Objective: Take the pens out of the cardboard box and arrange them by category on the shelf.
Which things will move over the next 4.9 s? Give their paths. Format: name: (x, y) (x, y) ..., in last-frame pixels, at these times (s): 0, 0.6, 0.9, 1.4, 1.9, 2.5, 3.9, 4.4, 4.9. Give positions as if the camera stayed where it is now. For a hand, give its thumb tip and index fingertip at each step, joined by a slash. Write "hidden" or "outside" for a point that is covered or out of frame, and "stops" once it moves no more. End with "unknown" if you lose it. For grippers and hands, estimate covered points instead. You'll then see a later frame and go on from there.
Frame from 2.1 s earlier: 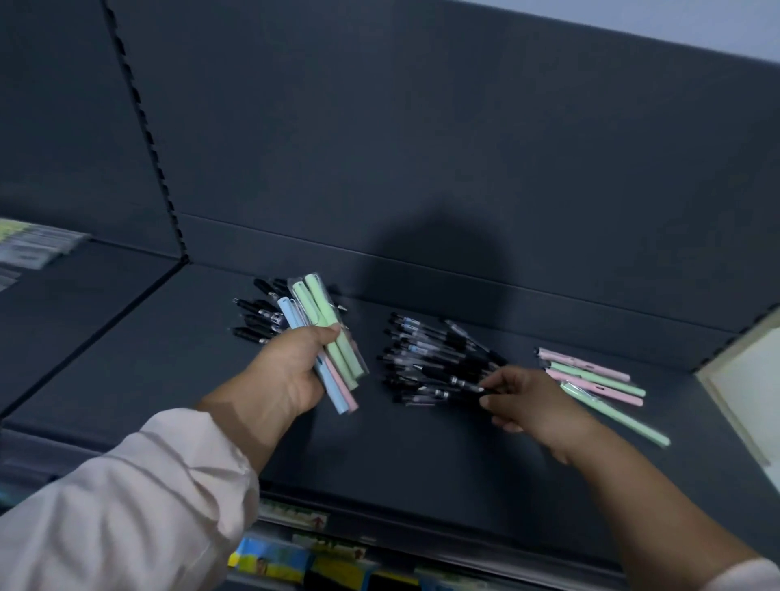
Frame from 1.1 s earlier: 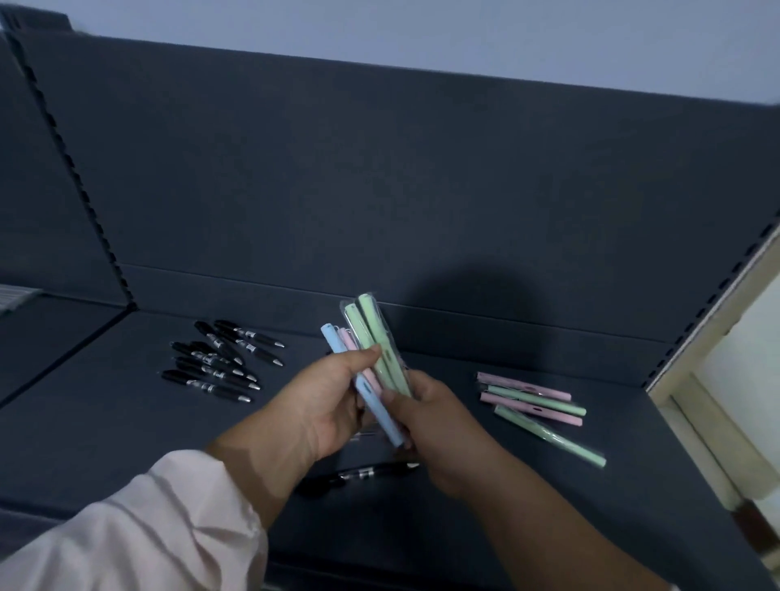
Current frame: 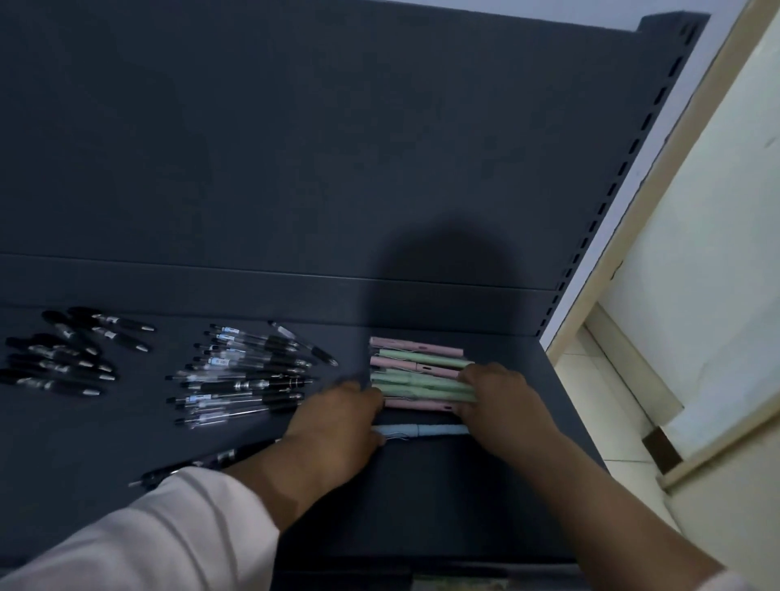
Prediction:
bunch of green, pink and blue pens: (420, 400) (440, 397) stops
left hand: (387, 424)/(378, 399) (228, 452)/(219, 394) outside unknown
right hand: (454, 399)/(458, 371) (296, 374)/(300, 330) (64, 442)/(89, 388) outside unknown

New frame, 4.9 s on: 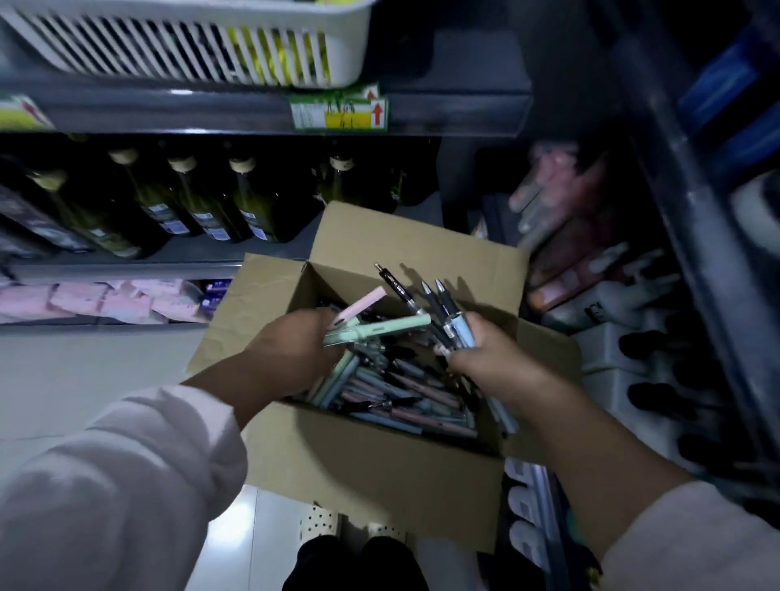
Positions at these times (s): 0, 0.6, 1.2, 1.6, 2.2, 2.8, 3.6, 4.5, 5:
bunch of green and pink pens: (360, 327) (329, 274) (569, 183) hidden hidden hidden hidden hidden hidden
bunch of black pens with a pale blue pen: (461, 344) (568, 349) hidden hidden hidden hidden hidden hidden hidden
black pen with silver band: hidden (423, 273) outside hidden hidden hidden hidden hidden hidden
left hand: (344, 338)/(334, 332) (368, 287)/(353, 309) unknown
right hand: (439, 354)/(436, 333) (519, 341)/(524, 318) unknown

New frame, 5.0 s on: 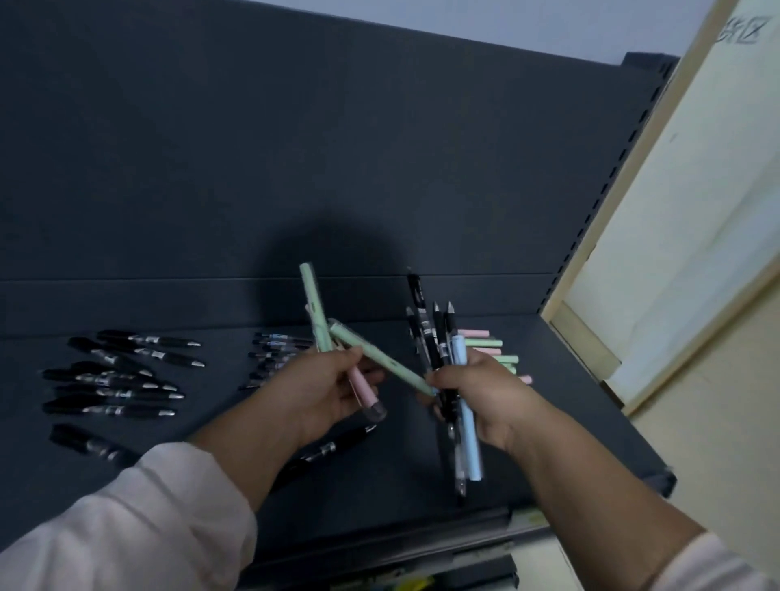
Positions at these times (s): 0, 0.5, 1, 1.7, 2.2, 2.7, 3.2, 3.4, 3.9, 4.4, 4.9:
bunch of green and pink pens: (341, 351) (389, 350) (478, 361) (475, 381) hidden hidden hidden hidden hidden hidden hidden
bunch of black pens with a pale blue pen: (451, 388) (540, 375) (581, 346) (534, 352) (435, 363) (219, 424) (276, 371) (357, 356) (398, 373) (362, 392) (319, 397)
clear pen with black grip: hidden hidden hidden (461, 329) (342, 376) (94, 480) (154, 367) (282, 373) hidden hidden hidden
pair of black pens: hidden hidden hidden hidden hidden hidden hidden hidden hidden (287, 374) (123, 388)
left hand: (364, 353)/(369, 351) (413, 349)/(410, 358) (469, 377)/(458, 346) (465, 320)/(464, 325) (319, 351)/(323, 350) (42, 471)/(47, 464) (157, 360)/(171, 345) (267, 386)/(293, 352) (352, 320)/(350, 344) (290, 347)/(283, 345) (136, 376)/(131, 382)
right hand: (425, 381)/(430, 371) (516, 377)/(516, 364) (548, 346)/(554, 339) (487, 362)/(484, 351) (386, 358)/(389, 354) (188, 412)/(186, 414) (233, 340)/(232, 347) (321, 334)/(306, 331) (355, 380)/(347, 362) (301, 369)/(303, 370) (273, 362)/(271, 362)

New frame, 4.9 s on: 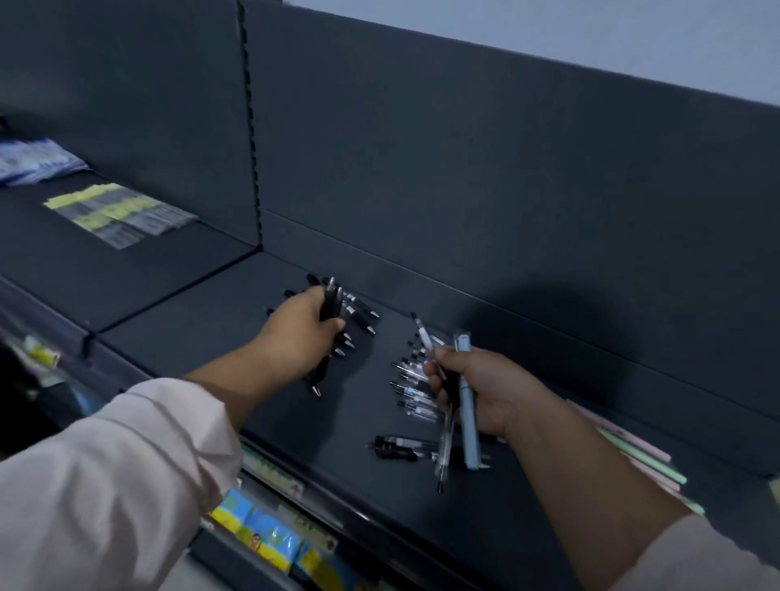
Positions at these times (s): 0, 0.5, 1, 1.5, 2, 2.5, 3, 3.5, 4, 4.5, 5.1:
bunch of black pens with a pale blue pen: (457, 402) (437, 403) (448, 403) (515, 397) (560, 413) (582, 441) (623, 454) (631, 450) stops
pair of black pens: (327, 319) (308, 331) (299, 334) (299, 334) (299, 334) (299, 334) (299, 334) hidden hidden hidden hidden
pair of clear pens with black grips: hidden hidden hidden (477, 373) (465, 381) (508, 393) (493, 381) (358, 367) (306, 339) (415, 399) (424, 417)
black pen with silver band: hidden hidden hidden hidden hidden hidden hidden hidden hidden (431, 383) (447, 395)
left hand: (339, 314)/(337, 316) (294, 346)/(322, 336) (397, 328)/(393, 308) (443, 354)/(428, 352) (430, 380)/(435, 373) (470, 379)/(475, 371) (455, 368)/(460, 361) (317, 357)/(321, 352) (274, 326)/(278, 320) (370, 369)/(366, 363) (391, 429)/(400, 415)
right hand: (429, 355)/(427, 354) (405, 356)/(401, 357) (417, 370)/(410, 355) (509, 359)/(505, 346) (567, 355)/(559, 359) (583, 431)/(564, 399) (582, 432)/(569, 400) (434, 409)/(426, 394) (323, 357)/(326, 317) (436, 419)/(438, 391) (466, 409)/(469, 394)

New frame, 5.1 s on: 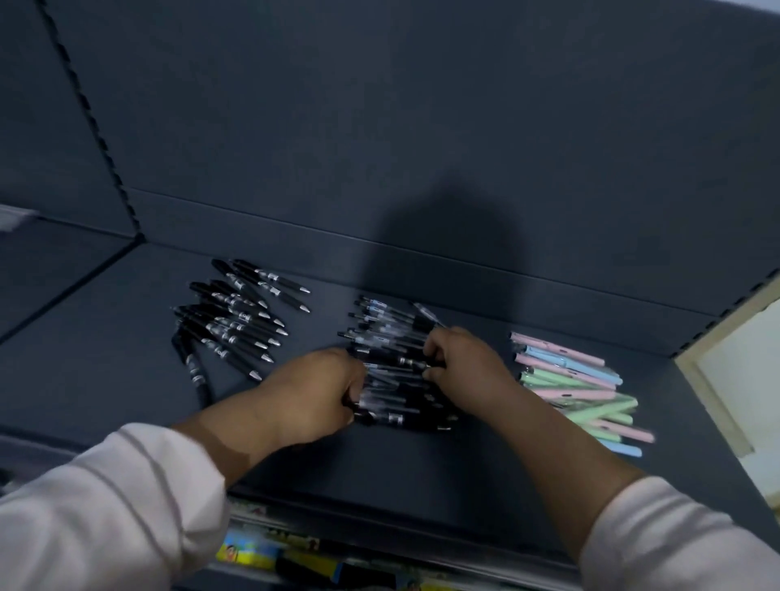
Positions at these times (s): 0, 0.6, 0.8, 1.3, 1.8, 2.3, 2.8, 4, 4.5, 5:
black pen with silver band: (396, 419) (307, 370) (251, 358) (202, 387) hidden hidden hidden hidden hidden hidden
black pen with silver band: (194, 369) (194, 369) (194, 369) (178, 396) hidden hidden hidden hidden hidden hidden
black pen with silver band: (402, 359) (368, 313) (335, 308) (217, 304) (240, 320) hidden hidden hidden hidden hidden
left hand: (352, 412)/(358, 396) (276, 371)/(284, 357) (199, 358)/(211, 344) (170, 388)/(184, 355) (216, 390)/(203, 350) (222, 384)/(242, 364) (207, 387)/(226, 368) unknown
right hand: (424, 368)/(424, 353) (385, 336)/(383, 335) (340, 319)/(324, 300) (221, 306)/(238, 302) (308, 322)/(314, 302) (393, 357)/(395, 319) (348, 348)/(343, 312) outside outside outside

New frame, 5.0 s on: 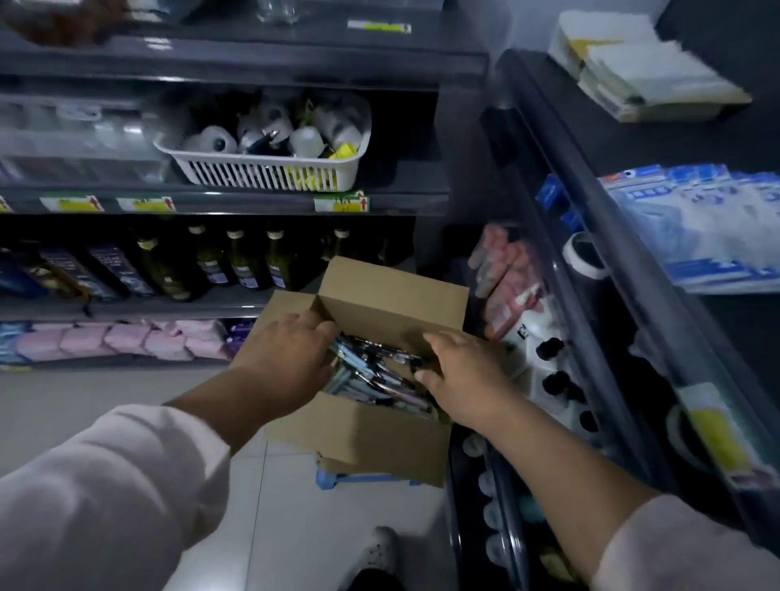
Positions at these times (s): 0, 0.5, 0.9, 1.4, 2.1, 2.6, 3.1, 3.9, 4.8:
bunch of blue and black pens: hidden hidden hidden hidden (362, 340) (354, 301) (423, 294) hidden hidden
bunch of black and clear pens: hidden hidden hidden hidden (396, 356) (420, 338) (499, 291) hidden hidden
left hand: (337, 359)/(340, 325) (349, 351)/(356, 322) (349, 365)/(356, 336) (352, 362)/(358, 340) (351, 350)/(358, 335) (363, 312)/(363, 315) (464, 288)/(451, 291) unknown
right hand: (416, 365)/(425, 326) (389, 359)/(394, 340) (372, 376)/(386, 339) (373, 382)/(390, 352) (392, 364)/(388, 352) (408, 342)/(402, 329) (489, 271)/(488, 253) unknown

